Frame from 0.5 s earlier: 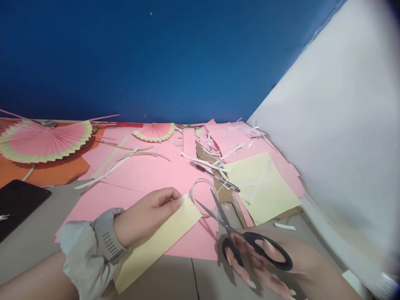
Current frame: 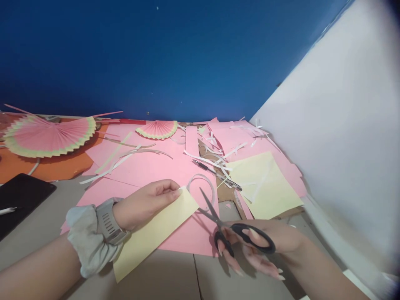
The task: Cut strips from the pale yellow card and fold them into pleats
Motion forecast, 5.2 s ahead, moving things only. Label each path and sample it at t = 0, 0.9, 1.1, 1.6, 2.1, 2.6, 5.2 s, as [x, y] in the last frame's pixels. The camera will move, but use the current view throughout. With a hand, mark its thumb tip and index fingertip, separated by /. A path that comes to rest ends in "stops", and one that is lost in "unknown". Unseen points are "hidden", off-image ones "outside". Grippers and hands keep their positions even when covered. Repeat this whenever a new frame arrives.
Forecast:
black-handled scissors: [223, 225] [203, 211] [203, 214] [210, 219] [211, 223] [210, 226] [211, 228]
pale yellow card strip: [156, 233] [159, 234] [164, 235] [176, 246] [178, 250] hidden hidden
thin white tape roll: [201, 193] [200, 187] [199, 187] [189, 186] [186, 188] hidden [191, 193]
left hand: [186, 190]/[181, 199] [187, 197]/[189, 208] [186, 196]/[186, 209] [187, 204]/[184, 219] [182, 216]/[187, 229] unknown
right hand: [249, 225]/[220, 253] [220, 220]/[202, 229] [221, 228]/[204, 228] [230, 238]/[209, 231] [225, 240]/[204, 236] [223, 246]/[205, 246] [216, 252]/[202, 246]

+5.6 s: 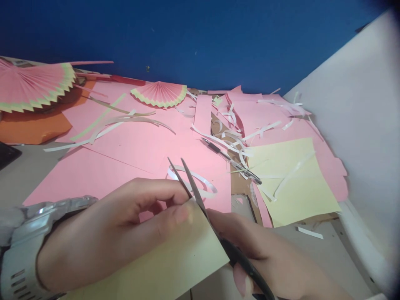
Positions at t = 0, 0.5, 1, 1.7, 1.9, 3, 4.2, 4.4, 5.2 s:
black-handled scissors: [216, 232] [216, 232] [215, 230] [215, 228] [215, 227] [214, 225] [232, 223] [253, 199] [229, 154]
pale yellow card strip: [164, 265] [165, 266] [164, 263] [162, 263] [162, 264] [160, 263] [155, 246] [153, 249] [120, 282]
thin white tape roll: [193, 182] [193, 182] [193, 182] [193, 182] [193, 182] [193, 182] [195, 173] [195, 173] [199, 177]
left hand: [178, 216]/[181, 229] [177, 216]/[181, 228] [179, 214]/[183, 227] [180, 214]/[179, 229] [180, 212]/[179, 229] [188, 205]/[189, 223] [186, 200]/[185, 213] [186, 198]/[179, 215] [182, 201]/[183, 227]
right hand: [222, 296]/[203, 255] [219, 289]/[210, 254] [221, 286]/[209, 249] [214, 277]/[209, 247] [212, 274]/[209, 245] [207, 266]/[210, 250] unknown

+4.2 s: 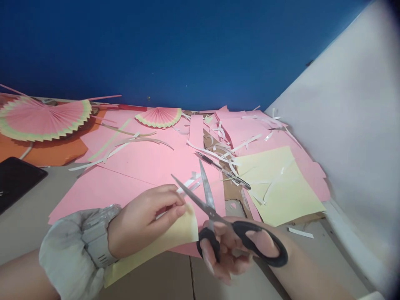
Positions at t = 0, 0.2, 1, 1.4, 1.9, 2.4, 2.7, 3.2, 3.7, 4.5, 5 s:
black-handled scissors: [219, 219] [235, 199] [221, 164] [220, 162] [214, 159] stops
pale yellow card strip: [159, 244] [158, 246] [131, 266] [119, 254] [142, 257] [175, 217] [157, 217] [151, 255] [166, 223] [174, 226] [178, 223]
thin white tape roll: [191, 182] [191, 182] [192, 183] [184, 180] [198, 185] [206, 164] [205, 165] [199, 171] [191, 183] [183, 192] [185, 189]
left hand: [184, 205]/[184, 217] [183, 203]/[179, 218] [178, 200]/[180, 221] [168, 182]/[163, 209] [179, 199]/[184, 218] [175, 205]/[185, 197] [181, 222]/[187, 194] [177, 213]/[185, 187] outside/[209, 247] [166, 218]/[160, 225] [147, 225]/[139, 235]
right hand: [272, 238]/[219, 267] [272, 224]/[213, 231] [229, 171]/[230, 169] [227, 171]/[228, 160] [207, 178]/[206, 182] [224, 164]/[225, 168] [217, 170]/[218, 173] [206, 175]/[208, 179] [199, 191]/[197, 191] [185, 215]/[189, 216] [187, 205]/[193, 207]

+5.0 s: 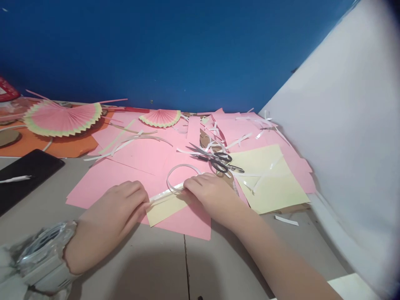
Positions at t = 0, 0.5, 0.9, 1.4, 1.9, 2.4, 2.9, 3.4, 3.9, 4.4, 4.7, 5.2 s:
pale yellow card strip: [175, 204] [175, 204] [179, 201] [175, 195] [175, 196] [180, 196] [179, 192] stops
thin white tape roll: [183, 180] [198, 175] [208, 177] [212, 178] stops
left hand: [150, 204]/[143, 214] [145, 207]/[139, 214] [155, 208]/[149, 219] [164, 213]/[157, 215] [145, 204]/[147, 174] [152, 263]/[165, 213] [151, 256]/[164, 215] [154, 265]/[164, 215] [153, 265]/[164, 212] [155, 258]/[160, 212] stops
right hand: [184, 191]/[190, 193] [203, 179]/[211, 189] [206, 183]/[213, 184] [166, 206]/[170, 210] [170, 199]/[172, 205] [166, 198]/[172, 210] [160, 202]/[169, 213] [161, 200]/[165, 210] [164, 200]/[168, 207] stops

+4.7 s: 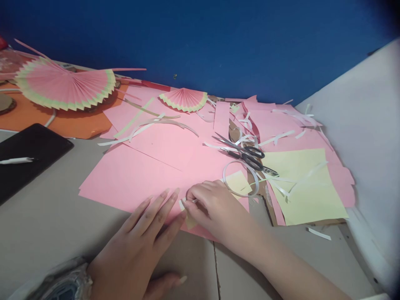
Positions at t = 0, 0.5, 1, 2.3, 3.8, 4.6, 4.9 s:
right hand: [189, 200]/[196, 210] [189, 199]/[197, 210] [188, 199]/[194, 209] [189, 199]/[192, 206] [191, 198]/[193, 212] [193, 197]/[200, 203] [195, 195]/[200, 202]

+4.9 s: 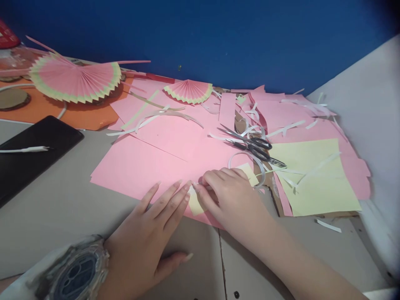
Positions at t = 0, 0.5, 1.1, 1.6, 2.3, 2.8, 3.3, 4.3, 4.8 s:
right hand: [200, 184]/[206, 191] [198, 183]/[205, 188] [197, 183]/[203, 187] [200, 181]/[202, 186] [200, 181]/[209, 185] [202, 180]/[210, 186] [203, 180]/[210, 186] [223, 169]/[219, 175] [256, 160]/[247, 169]

